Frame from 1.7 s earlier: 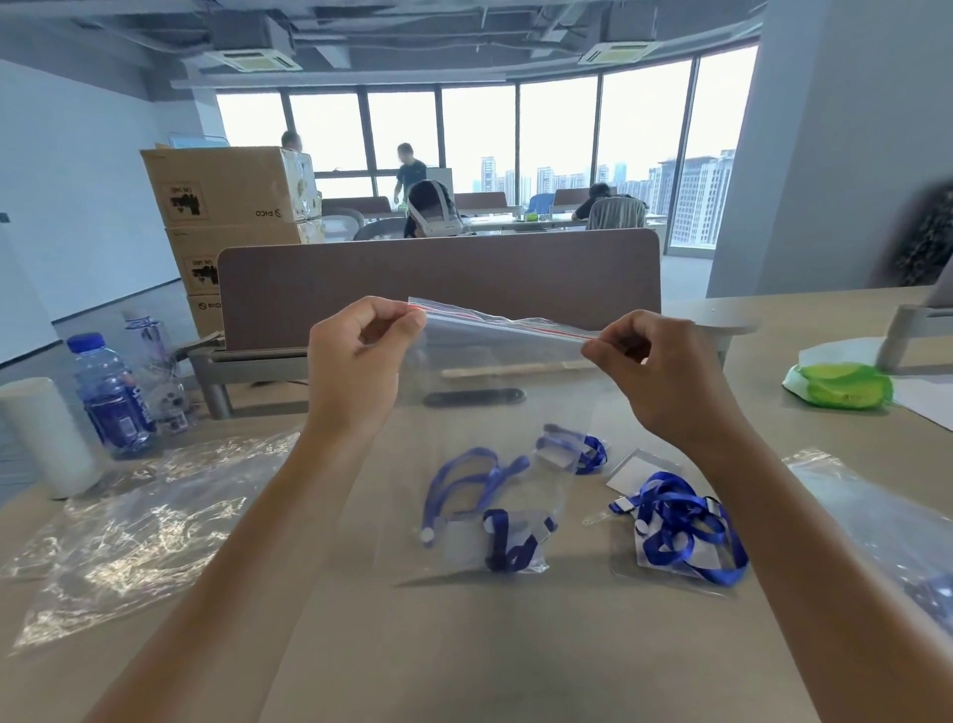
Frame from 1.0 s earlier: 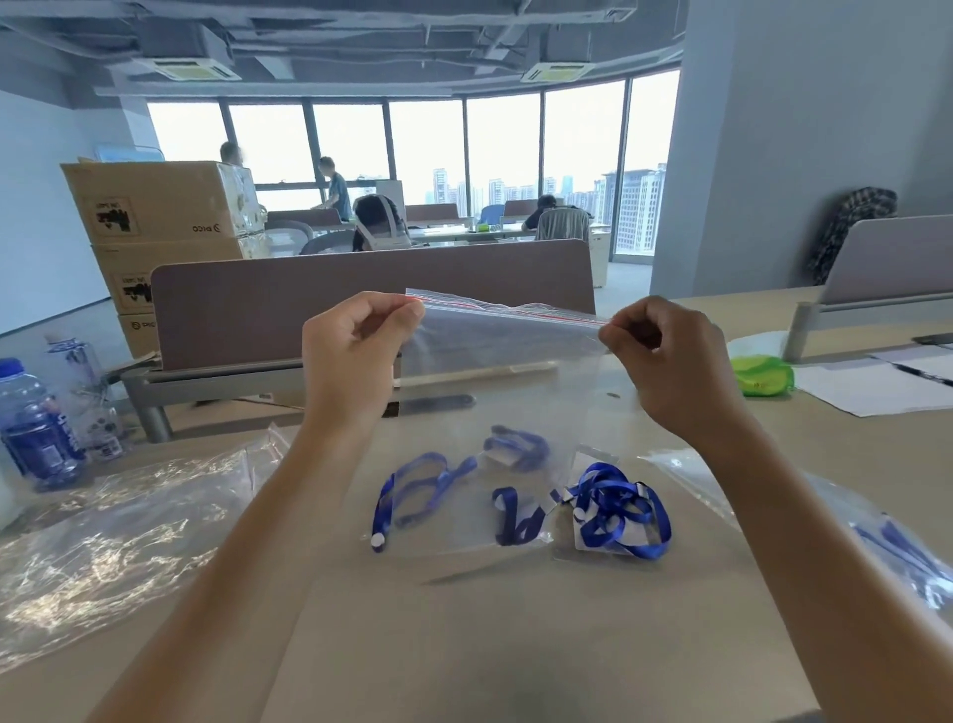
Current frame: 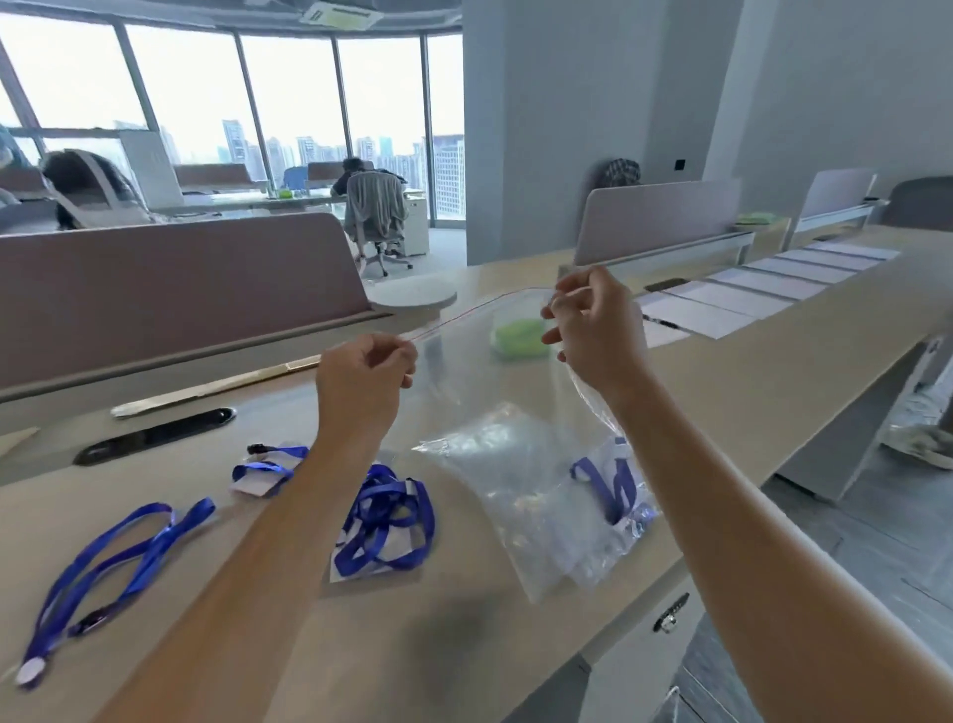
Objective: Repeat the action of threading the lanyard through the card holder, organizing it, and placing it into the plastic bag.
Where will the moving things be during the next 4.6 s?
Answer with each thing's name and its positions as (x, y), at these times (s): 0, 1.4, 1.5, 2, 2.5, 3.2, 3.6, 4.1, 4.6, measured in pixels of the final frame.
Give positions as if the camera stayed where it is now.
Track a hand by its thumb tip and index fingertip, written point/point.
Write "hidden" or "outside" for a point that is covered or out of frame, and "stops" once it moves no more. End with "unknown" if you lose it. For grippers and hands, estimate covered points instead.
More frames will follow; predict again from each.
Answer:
clear zip bag with badge and lanyard: (521, 425) (498, 482) stops
clear card holder with white card: (336, 479) (336, 479) (259, 523) (256, 554) (239, 583) (209, 580) (194, 565) outside outside
blue lanyard: (112, 574) (112, 574) (112, 574) (112, 574) (112, 574) (112, 574) (112, 574) (112, 574) (52, 610)
left hand: (406, 346)/(414, 348) (195, 558)/(206, 530) (191, 565)/(206, 533) (200, 584)/(225, 547) (224, 613)/(220, 534) (174, 595)/(182, 533) (118, 589)/(123, 567) outside outside
right hand: (562, 296)/(558, 295) (269, 534)/(296, 524) (246, 549)/(256, 550) (246, 589)/(272, 521) (241, 615)/(269, 541) (232, 578)/(246, 521) (224, 569)/(233, 548) (122, 601)/(117, 588) (90, 634)/(103, 631)

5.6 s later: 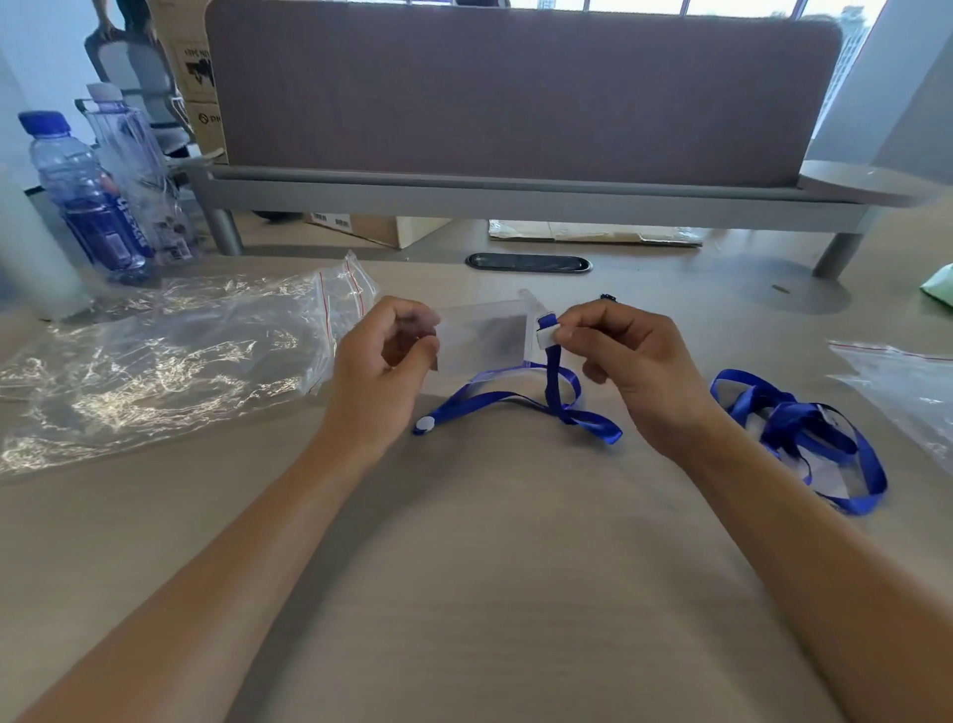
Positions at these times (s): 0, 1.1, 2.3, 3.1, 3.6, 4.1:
clear card holder with white card: (481, 338) (514, 377) (529, 398) (543, 208) (567, 333) (550, 348)
blue lanyard: (533, 395) (544, 420) (542, 438) (531, 330) (575, 350) (591, 330)
left hand: (425, 345)/(433, 329) (483, 373)/(485, 357) (507, 381)/(503, 375) (489, 182)/(493, 177) (522, 275)/(536, 267) (511, 307)/(507, 317)
right hand: (565, 334)/(557, 336) (531, 366)/(522, 351) (524, 369)/(516, 356) (525, 308)/(494, 307) (589, 288)/(569, 312) (604, 265)/(569, 263)

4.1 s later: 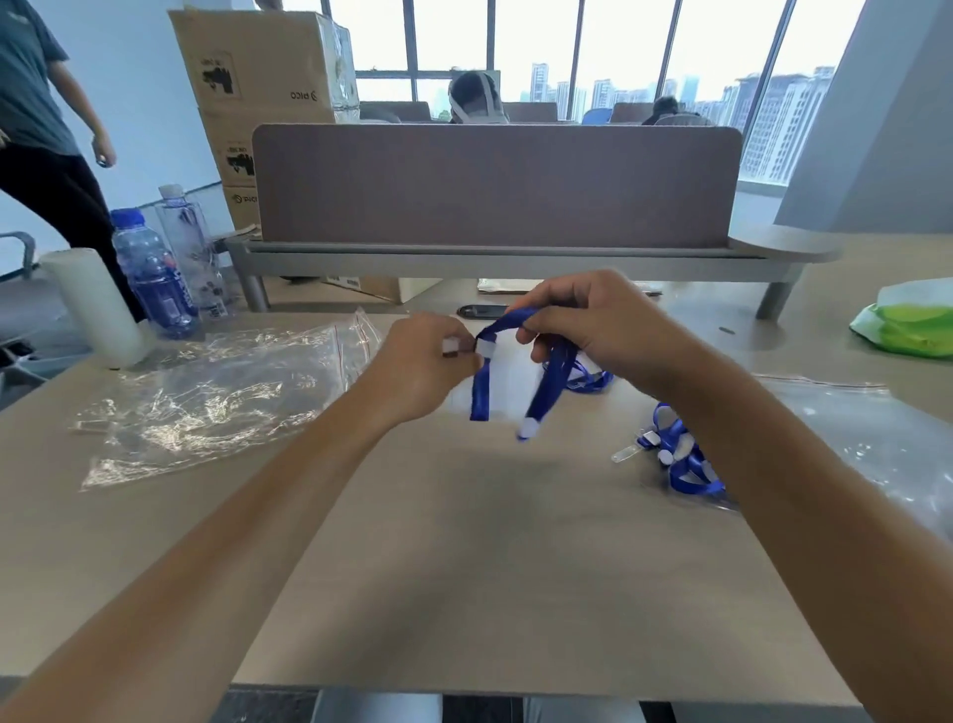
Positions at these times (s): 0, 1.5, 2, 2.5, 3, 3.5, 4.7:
clear card holder with white card: (506, 380) (504, 444) (506, 416) (473, 420) (403, 414) (401, 374) (394, 370)
blue lanyard: (521, 365) (494, 430) (487, 405) (450, 413) (382, 406) (385, 351) (387, 345)
clear zip bag with red seal: (231, 402) (231, 402) (231, 402) (231, 402) (231, 402) (231, 402) (251, 389)
left hand: (476, 351)/(474, 358) (494, 412)/(495, 405) (480, 383)/(480, 383) (447, 397)/(449, 390) (369, 392)/(356, 369) (340, 365)/(312, 366) (366, 363)/(370, 366)
right hand: (537, 321)/(512, 320) (527, 383)/(513, 394) (517, 369)/(506, 368) (469, 389)/(459, 377) (393, 386)/(393, 377) (400, 328)/(405, 329) (402, 335)/(402, 343)

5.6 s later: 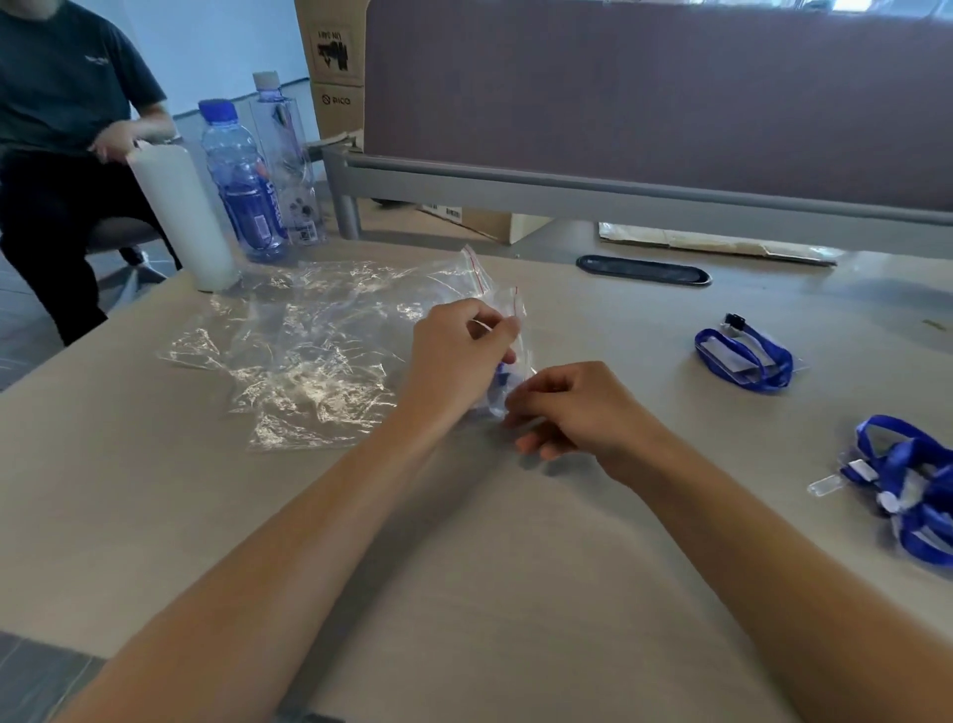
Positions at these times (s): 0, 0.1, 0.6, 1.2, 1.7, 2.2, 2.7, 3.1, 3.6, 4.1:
clear card holder with white card: (486, 387) (481, 393) (568, 431) (758, 428) (859, 444) (849, 421) (809, 471) (809, 478) (802, 483) (792, 486)
blue lanyard: (499, 380) (500, 372) (554, 405) (757, 411) (858, 435) (835, 405) (806, 466) (810, 474) (803, 479) (795, 482)
clear zip bag with red seal: (365, 376) (373, 382) (508, 447) (801, 307) outside outside (929, 312) (933, 321) (918, 336) (908, 351)
left hand: (509, 317)/(509, 331) (495, 309)/(496, 321) (556, 318)/(566, 328) (679, 118)/(684, 141) (793, 24)/(804, 41) (930, 31)/outside outside outside outside outside
right hand: (514, 405)/(513, 411) (529, 409)/(524, 416) (646, 437)/(641, 439) outside outside outside outside outside outside outside

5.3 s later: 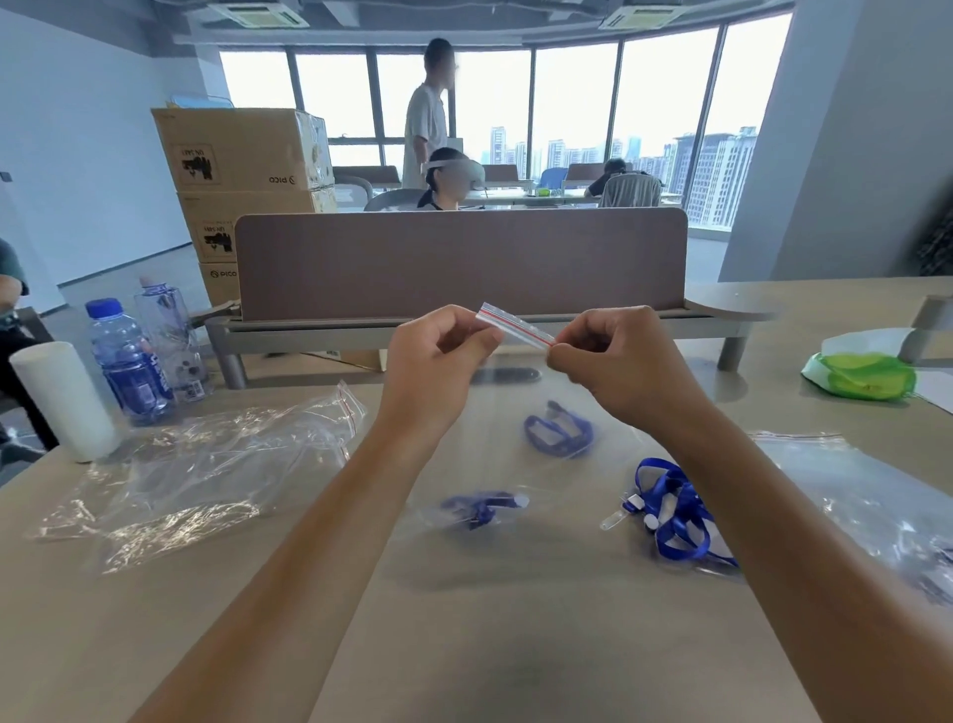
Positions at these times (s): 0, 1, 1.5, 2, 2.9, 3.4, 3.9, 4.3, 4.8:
clear card holder with white card: (476, 511) (495, 506) (550, 490) (746, 521) hidden hidden hidden hidden hidden
blue lanyard: (479, 508) (495, 501) (552, 485) (740, 519) hidden hidden hidden hidden hidden
clear zip bag with red seal: (499, 432) (521, 430) (578, 421) (813, 415) (887, 529) (880, 542) stops
clear card holder with white card: (694, 537) (694, 537) (694, 537) (694, 537) (694, 537) (694, 537) (694, 537) (673, 526) (681, 523)
tangled blue lanyard: (675, 511) (675, 511) (675, 511) (675, 511) (675, 511) (675, 511) (675, 511) (690, 494) (702, 492)
left hand: (491, 329)/(496, 335) (472, 323)/(477, 338) (499, 316)/(512, 317) (659, 267)/(661, 268) (782, 449)/(738, 401) (701, 435)/(677, 417) (649, 528)/(628, 488) (614, 505)/(626, 501) (619, 505)/(620, 492)
right hand: (550, 352)/(553, 358) (633, 367)/(629, 371) (689, 347)/(686, 357) outside/(952, 313) (851, 449)/(872, 427) (775, 447)/(776, 428) (668, 520)/(665, 504) (675, 535)/(679, 516) (675, 534)/(696, 510)

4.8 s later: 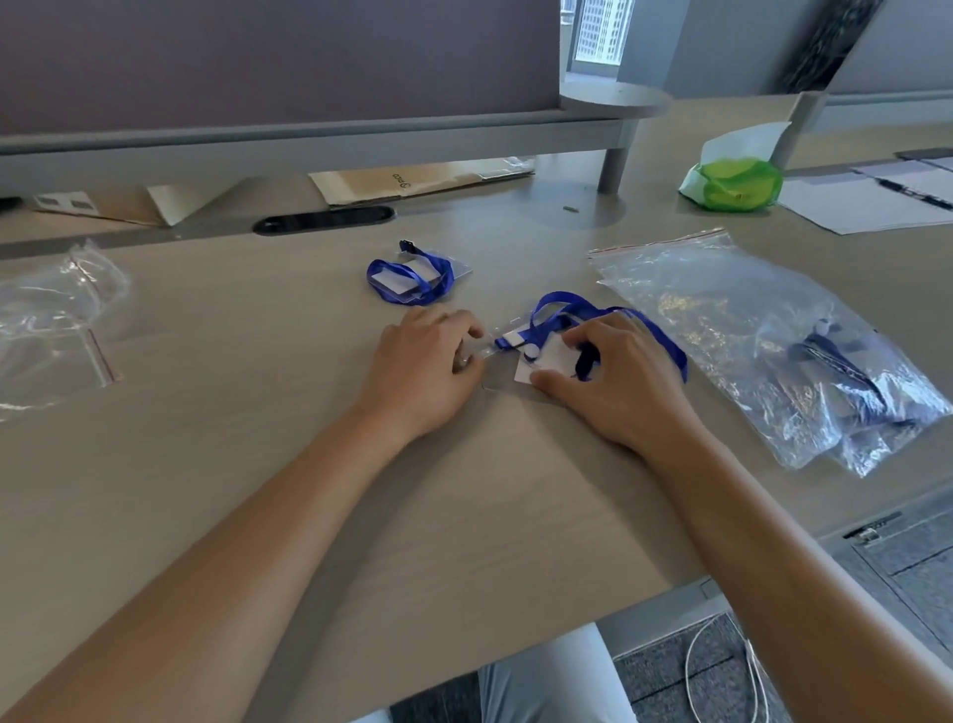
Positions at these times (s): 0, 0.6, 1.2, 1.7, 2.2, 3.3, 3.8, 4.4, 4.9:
clear card holder with white card: (546, 358) (534, 367) (524, 340) (527, 344) (507, 339) (401, 240) (138, 89) outside (138, 162)
tangled blue lanyard: (573, 323) (543, 337) (569, 330) (599, 336) (593, 339) (526, 347) (400, 319) (125, 376) (227, 377)
left hand: (475, 350)/(478, 335) (481, 371)/(496, 332) (493, 342)/(487, 291) (482, 339)/(488, 321) (450, 324)/(459, 315) (329, 218)/(349, 202) (30, 51)/(20, 15) outside (95, 114)/(101, 92)
right hand: (538, 371)/(563, 341) (526, 392)/(541, 358) (565, 346)/(557, 338) (564, 345)/(566, 334) (559, 320)/(551, 333) (404, 212)/(398, 202) (85, 16)/(73, 3) outside (85, 106)/(78, 85)

